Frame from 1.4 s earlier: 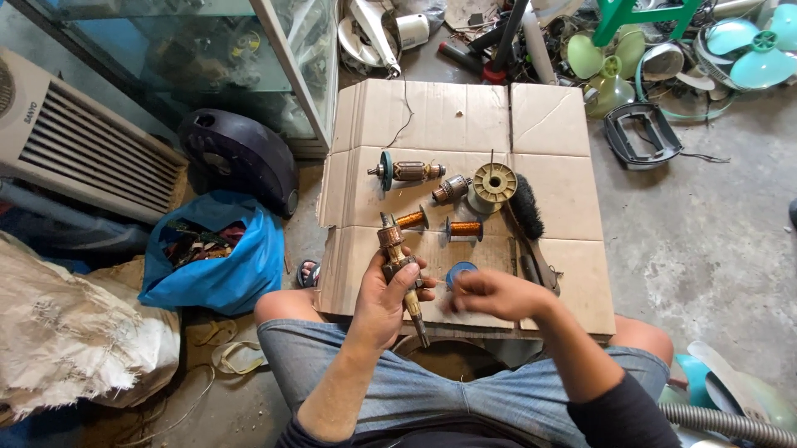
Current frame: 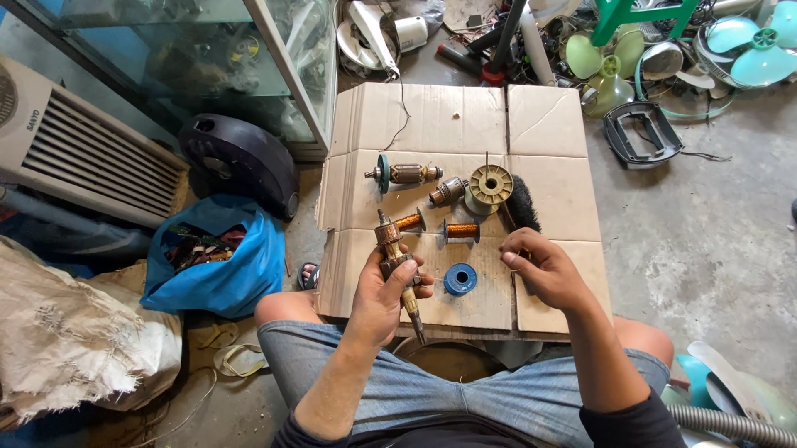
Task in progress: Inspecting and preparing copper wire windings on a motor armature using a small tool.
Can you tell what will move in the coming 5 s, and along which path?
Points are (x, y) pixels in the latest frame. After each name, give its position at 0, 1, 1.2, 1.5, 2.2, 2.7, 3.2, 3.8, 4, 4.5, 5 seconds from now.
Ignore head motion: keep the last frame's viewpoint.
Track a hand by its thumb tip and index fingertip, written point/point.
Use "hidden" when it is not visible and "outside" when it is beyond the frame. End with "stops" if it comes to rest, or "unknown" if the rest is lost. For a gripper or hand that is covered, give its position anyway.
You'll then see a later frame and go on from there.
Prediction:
thin copper wire strand: hidden hidden hidden (475, 289) hidden hidden hidden hidden hidden (476, 287) (454, 262)
right hand: (505, 253)/(504, 256) (483, 265)/(478, 218) (488, 272)/(485, 241) (480, 272)/(469, 253) (456, 256)/(446, 246) (509, 273)/(502, 274) (474, 312)/(465, 320) (472, 238)/(447, 204) (488, 248)/(485, 210) (483, 281)/(469, 266) (460, 264)/(454, 243)

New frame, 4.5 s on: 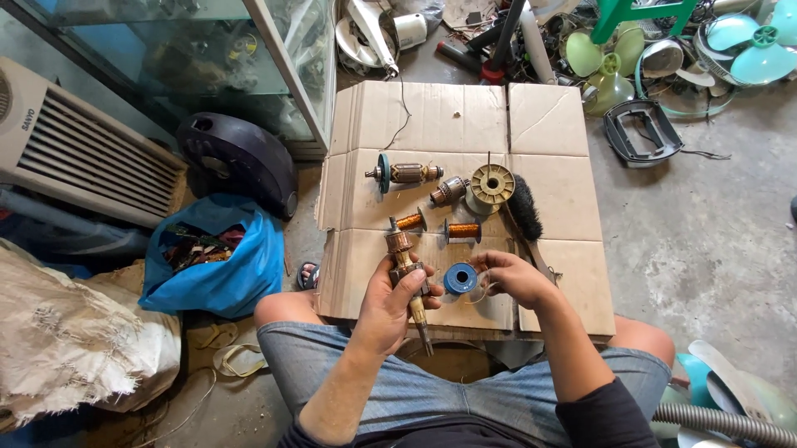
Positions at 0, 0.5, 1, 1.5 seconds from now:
thin copper wire strand: (477, 287) (455, 262) (459, 261) (463, 260)
left hand: (421, 270)/(414, 257) (422, 270)/(416, 258) (422, 270)/(415, 259) (402, 265)/(396, 251)
right hand: (484, 281)/(470, 266) (461, 264)/(455, 243) (461, 257)/(446, 245) (470, 263)/(466, 254)

